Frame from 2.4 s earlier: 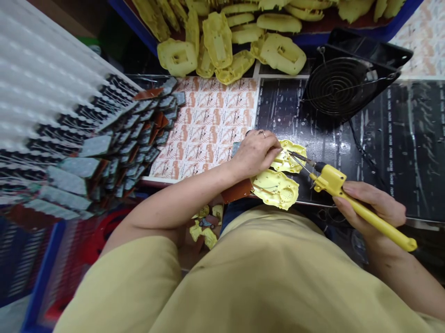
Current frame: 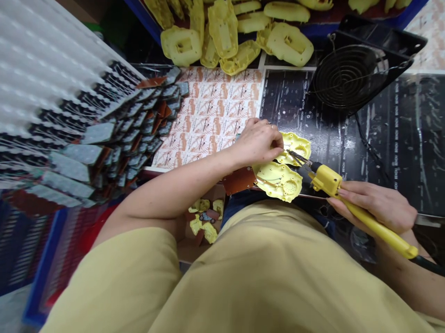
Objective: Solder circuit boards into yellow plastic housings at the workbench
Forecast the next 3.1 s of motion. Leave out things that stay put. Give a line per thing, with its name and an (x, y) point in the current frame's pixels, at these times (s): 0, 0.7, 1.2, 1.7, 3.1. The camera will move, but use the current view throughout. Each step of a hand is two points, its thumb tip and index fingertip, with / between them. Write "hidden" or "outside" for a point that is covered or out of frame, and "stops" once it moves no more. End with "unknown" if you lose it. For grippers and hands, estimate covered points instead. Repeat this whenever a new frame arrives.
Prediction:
yellow soldering gun: (343, 196) (372, 190) (375, 192) (379, 194) (349, 164)
yellow plastic housing: (291, 149) (290, 149) (294, 140) (207, 162) hidden
yellow plastic housing: (279, 180) (279, 180) (281, 169) (219, 194) hidden
brown-backed circuit board: (240, 180) (240, 180) (244, 165) (182, 196) hidden
green circuit board with wires: (239, 138) (252, 139) (261, 140) (194, 186) hidden
left hand: (279, 148)/(277, 152) (276, 153)/(281, 139) (256, 174)/(272, 127) (186, 205)/(200, 178) (236, 147)/(254, 133)
right hand: (328, 199)/(337, 199) (348, 188)/(383, 171) unknown

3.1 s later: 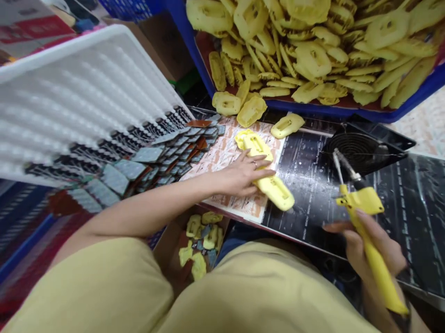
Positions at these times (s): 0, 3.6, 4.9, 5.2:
yellow soldering gun: (363, 227) hidden (328, 237) (336, 201)
yellow plastic housing: (274, 190) hidden (298, 220) (306, 211)
brown-backed circuit board: hidden (179, 97) (282, 231) (234, 227)
left hand: (255, 185)/(273, 175) (170, 80)/(184, 94) (285, 209)/(271, 203) (273, 197)/(272, 200)

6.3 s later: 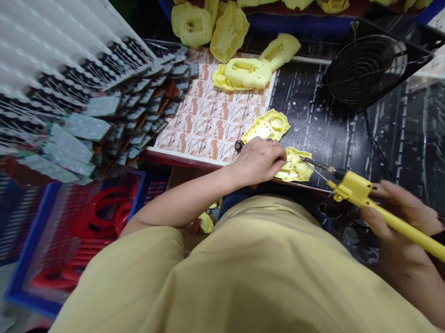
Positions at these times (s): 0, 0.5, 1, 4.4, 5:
yellow soldering gun: (372, 203) (357, 198) (368, 199) (329, 116) (300, 114)
left hand: (282, 160)/(281, 161) (280, 159)/(279, 163) (280, 160)/(279, 163) (149, 45)/(124, 38) outside/(54, 8)
right hand: (356, 202)/(376, 185) (345, 201)/(350, 204) (351, 198)/(362, 189) (302, 135)/(292, 128) (282, 131)/(284, 126)

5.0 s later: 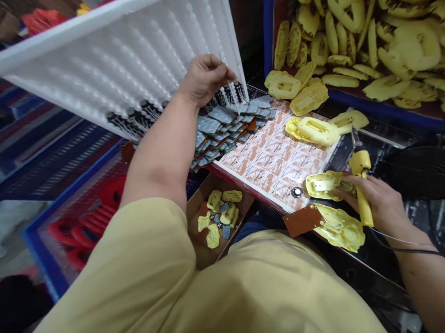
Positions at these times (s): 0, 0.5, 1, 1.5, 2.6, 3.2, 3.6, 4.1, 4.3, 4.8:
yellow soldering gun: (361, 179) (370, 182) (382, 189) (395, 189) (421, 220) (414, 247) (411, 244) (420, 250) (427, 255) (415, 254)
yellow plastic housing: (329, 185) (333, 185) (336, 188) (342, 192) (338, 190) (338, 189) (339, 189) stops
circuit board with wires: hidden (239, 106) (292, 183) (301, 190) hidden hidden hidden hidden hidden (292, 189)
left hand: (232, 65)/(218, 70) (240, 72)/(223, 80) (326, 179)/(325, 180) (338, 189)/(344, 193) (326, 179)/(328, 182) (326, 179)/(325, 183) (324, 179)/(325, 182) (324, 179)/(325, 182) (327, 180)/(329, 181) (322, 182)/(326, 185)
right hand: (337, 186)/(339, 182) (339, 189)/(344, 182) (344, 193)/(351, 185) (352, 191)/(365, 182) (389, 222)/(401, 201) (390, 241)/(409, 242) (390, 240)/(403, 246) (395, 242)/(423, 235) (402, 246)/(415, 247) (388, 246)/(401, 256)

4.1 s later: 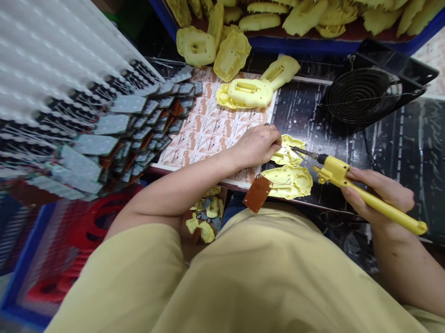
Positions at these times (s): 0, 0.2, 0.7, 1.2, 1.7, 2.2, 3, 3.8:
yellow soldering gun: (351, 183) (357, 184) (348, 188) (342, 190) (354, 189) (364, 194) (380, 192) (362, 158)
yellow plastic housing: (250, 93) (250, 93) (250, 93) (250, 93) (250, 93) (250, 93) (250, 93) (316, 166)
yellow plastic housing: (227, 96) (227, 96) (227, 96) (227, 96) (227, 96) (227, 96) (227, 96) (268, 154)
left hand: (273, 145)/(277, 147) (275, 144)/(279, 146) (272, 149)/(277, 150) (272, 149)/(277, 150) (273, 149)/(277, 151) (285, 161)/(287, 143) (238, 134)/(239, 114) (256, 162)/(273, 152)
right hand: (336, 183)/(349, 169) (340, 184)/(347, 182) (330, 188)/(338, 194) (330, 191)/(336, 197) (336, 189)/(344, 191) (347, 190)/(365, 178) (364, 204)/(376, 176) (321, 170)/(328, 159)

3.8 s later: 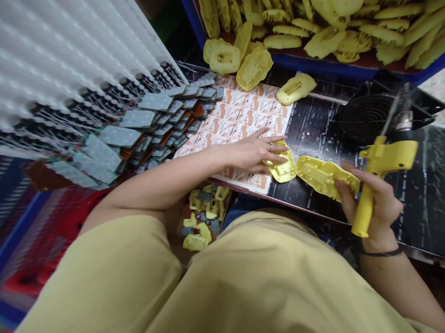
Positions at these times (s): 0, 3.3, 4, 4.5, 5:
yellow soldering gun: (375, 174) (349, 182) (341, 199) (339, 171) (334, 183)
yellow plastic housing: (327, 178) (301, 183) (301, 183) (304, 182) (293, 188)
yellow plastic housing: (280, 161) (289, 151) stops
brown-backed circuit board: hidden (276, 160) (306, 198) (250, 201) (257, 200)
left hand: (267, 168)/(284, 160) (261, 148)/(245, 145) (306, 181)/(303, 169) (290, 187)/(281, 184) (287, 180)/(287, 183)
right hand: (333, 182)/(342, 172) (294, 202)/(306, 191) (304, 196)/(311, 197) (312, 199)/(318, 177) (291, 201)/(308, 184)

